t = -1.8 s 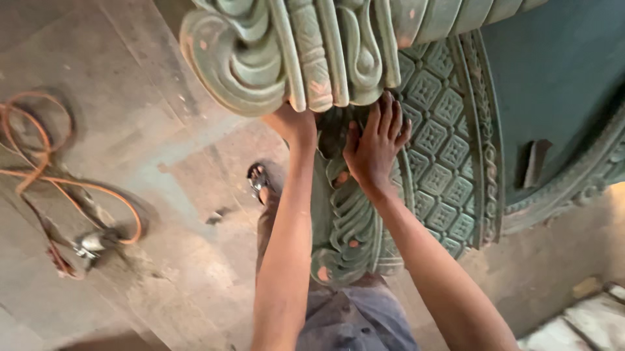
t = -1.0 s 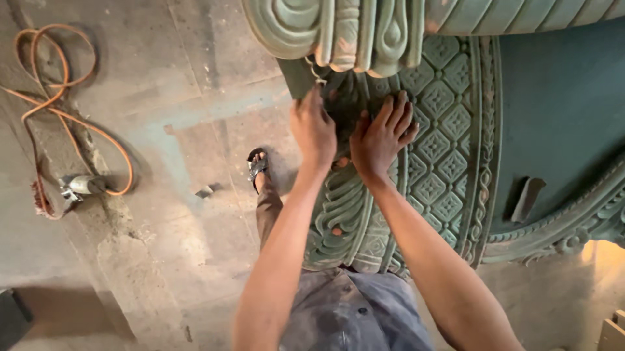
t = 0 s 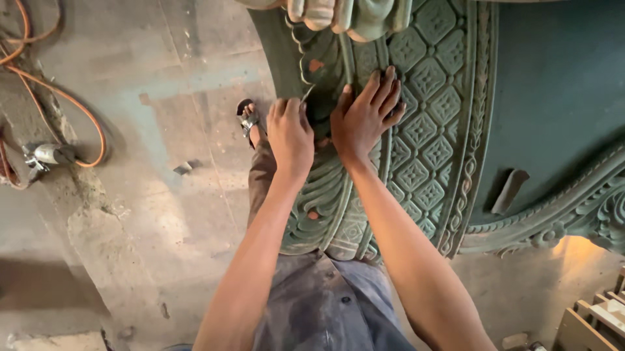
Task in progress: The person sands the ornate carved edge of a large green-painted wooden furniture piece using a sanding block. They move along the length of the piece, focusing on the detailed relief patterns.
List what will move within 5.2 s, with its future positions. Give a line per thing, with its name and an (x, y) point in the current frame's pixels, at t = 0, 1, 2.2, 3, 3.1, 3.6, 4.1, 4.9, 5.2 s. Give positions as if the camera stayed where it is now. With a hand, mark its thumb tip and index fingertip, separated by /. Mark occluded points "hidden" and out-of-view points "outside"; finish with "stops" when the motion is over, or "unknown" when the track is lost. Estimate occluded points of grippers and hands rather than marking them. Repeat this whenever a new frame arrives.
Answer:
small gray sanding block: (307, 96) (304, 165) (303, 178) hidden hidden hidden (271, 198) (263, 205) (259, 220)
left hand: (303, 105)/(301, 107) (299, 186)/(301, 167) (301, 196)/(305, 184) (277, 227)/(285, 209) (278, 224)/(287, 213) (276, 224)/(285, 208) (273, 230)/(266, 203) (269, 227)/(261, 202) (283, 226)/(283, 206)
right hand: (349, 89)/(378, 72) (350, 89)/(375, 75) (352, 83)/(377, 69) (351, 81)/(379, 65) (351, 83)/(381, 68) (354, 81)/(381, 68) (357, 79)/(384, 64) (362, 74)/(392, 59) (359, 78)/(385, 59)

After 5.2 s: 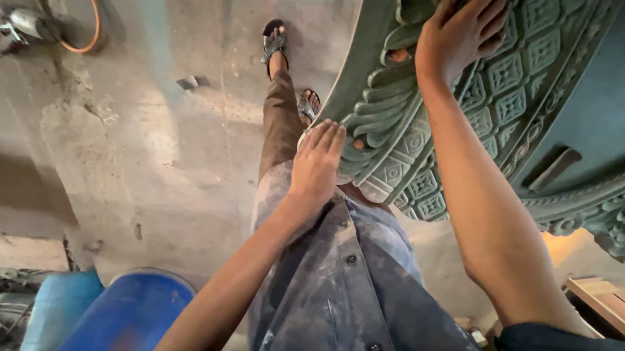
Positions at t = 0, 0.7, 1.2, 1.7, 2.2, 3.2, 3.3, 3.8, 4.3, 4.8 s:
small gray sanding block: (305, 137) (312, 118) (328, 111) (276, 138) (298, 136) (282, 177) (275, 176) (235, 192) (295, 188) (361, 166)
left hand: (330, 150)/(337, 126) (313, 122)/(308, 105) (332, 118)/(323, 100) (275, 146)/(277, 136) (303, 156)/(295, 132) (283, 184)/(280, 176) (274, 179)/(271, 177) (233, 195)/(233, 193) (295, 187)/(296, 177) (365, 178)/(366, 168)
right hand: (454, 0)/outside (454, 2)/outside outside outside outside (394, 77)/(403, 49) (337, 137)/(339, 116) (348, 208)/(348, 197) (342, 197)/(349, 180) (362, 181)/(363, 176)

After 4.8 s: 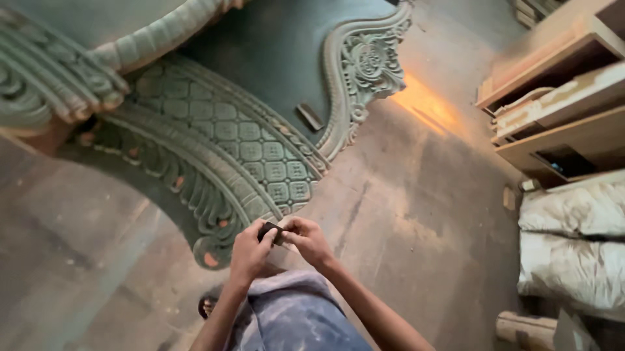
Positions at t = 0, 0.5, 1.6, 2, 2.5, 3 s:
small gray sanding block: (270, 232) (271, 224) (263, 193) (265, 211) (272, 204) (265, 199)
left hand: (273, 230)/(271, 229) (270, 222)/(270, 221) (260, 206)/(240, 183) (254, 221)/(241, 178) (248, 225)/(236, 184) (245, 210)/(234, 177)
right hand: (284, 235)/(282, 234) (280, 230)/(278, 228) (268, 192)/(267, 187) (269, 213)/(266, 207) (267, 208)/(267, 203) (264, 203)/(263, 200)

